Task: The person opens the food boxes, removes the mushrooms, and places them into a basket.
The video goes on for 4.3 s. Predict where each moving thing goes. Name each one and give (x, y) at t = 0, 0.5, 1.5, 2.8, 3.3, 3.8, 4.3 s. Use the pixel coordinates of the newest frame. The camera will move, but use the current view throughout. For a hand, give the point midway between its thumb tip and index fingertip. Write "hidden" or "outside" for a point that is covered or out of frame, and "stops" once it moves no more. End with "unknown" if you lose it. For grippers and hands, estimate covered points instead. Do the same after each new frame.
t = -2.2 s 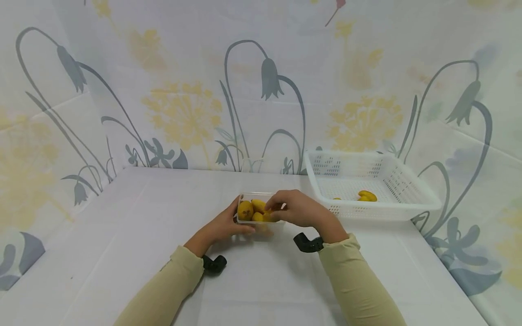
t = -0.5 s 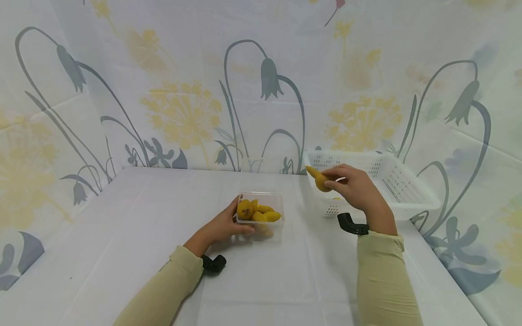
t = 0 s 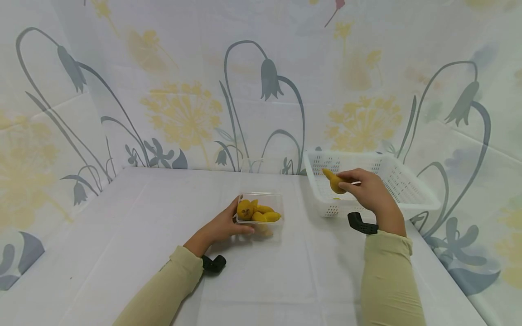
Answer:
yellow mushroom: (334, 181) (341, 187) (346, 193) (342, 198) stops
right hand: (339, 180) (344, 185) (349, 192) (337, 187) (326, 185) (315, 188) (300, 193)

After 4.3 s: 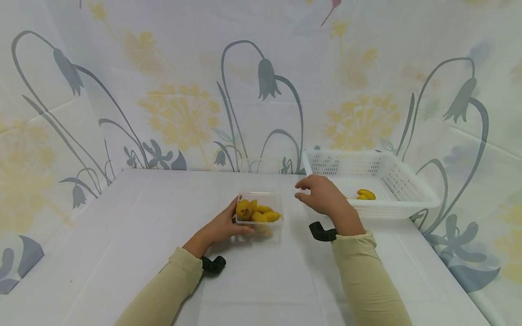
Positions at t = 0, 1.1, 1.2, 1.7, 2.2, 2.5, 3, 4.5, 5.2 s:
yellow mushroom: (268, 216) (268, 216) (268, 216) (268, 216) (257, 216) (259, 214) (262, 213) (302, 183) (321, 177)
right hand: (298, 192) (269, 206) (267, 208) (262, 216) (261, 219) (263, 213) (267, 209) (309, 179) (329, 175)

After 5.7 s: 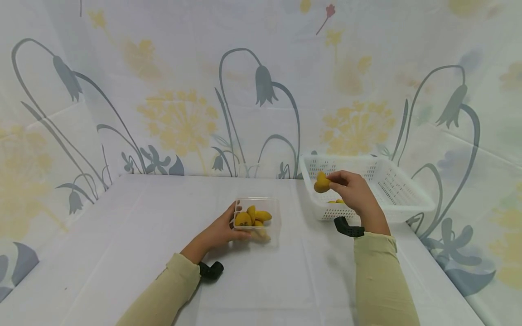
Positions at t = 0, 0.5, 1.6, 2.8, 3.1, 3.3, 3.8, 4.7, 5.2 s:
yellow mushroom: (322, 184) (324, 189) (321, 195) stops
right hand: (329, 182) (331, 186) (325, 189) (304, 188) (296, 192) (291, 194) (277, 198) (256, 207) (248, 214)

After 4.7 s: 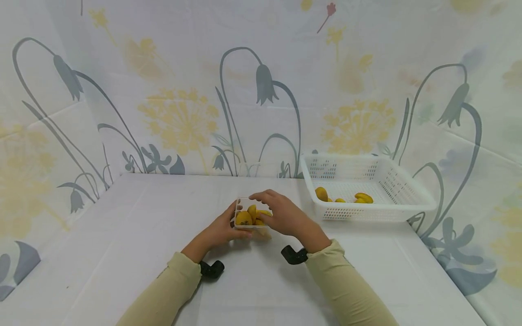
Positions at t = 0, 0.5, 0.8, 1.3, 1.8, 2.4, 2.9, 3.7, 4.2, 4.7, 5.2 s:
yellow mushroom: (243, 219) (243, 219) (243, 219) (241, 219) (245, 215) (248, 210) (254, 201) (272, 188) (287, 179) (306, 172) (319, 173)
right hand: (257, 207) (249, 213) (246, 215) (245, 216) (248, 217) (251, 215) (260, 207) (279, 193) (295, 184) (314, 177) (327, 176)

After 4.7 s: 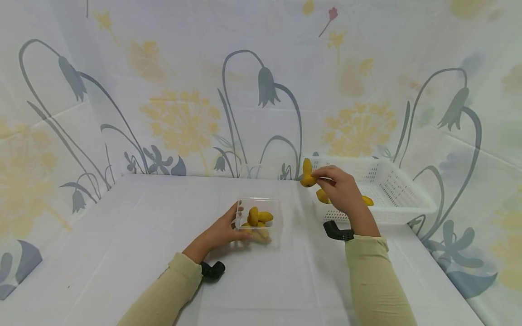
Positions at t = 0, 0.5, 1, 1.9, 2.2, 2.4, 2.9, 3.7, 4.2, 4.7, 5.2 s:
yellow mushroom: (308, 174) (320, 174) (329, 177) (337, 192) (336, 199) stops
right hand: (315, 178) (328, 178) (338, 180) (342, 190) (342, 191) (342, 190) (341, 189) (328, 188) (318, 188) (304, 191) (290, 196)

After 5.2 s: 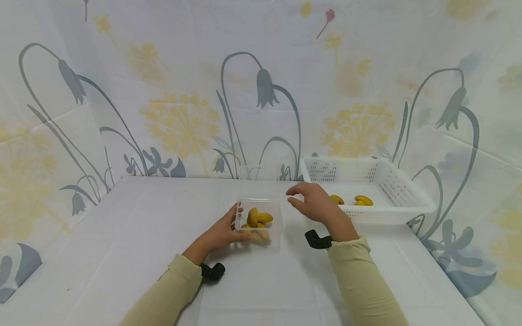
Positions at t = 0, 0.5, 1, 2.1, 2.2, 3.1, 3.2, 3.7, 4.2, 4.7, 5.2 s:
yellow mushroom: (264, 218) (264, 218) (264, 218) (262, 217) (262, 217) (256, 217) (257, 217) (260, 216) (265, 207) (276, 199) (292, 191)
right hand: (289, 197) (276, 203) (267, 209) (257, 218) (258, 218) (259, 217) (260, 217) (265, 213) (273, 209) (284, 201) (300, 194)

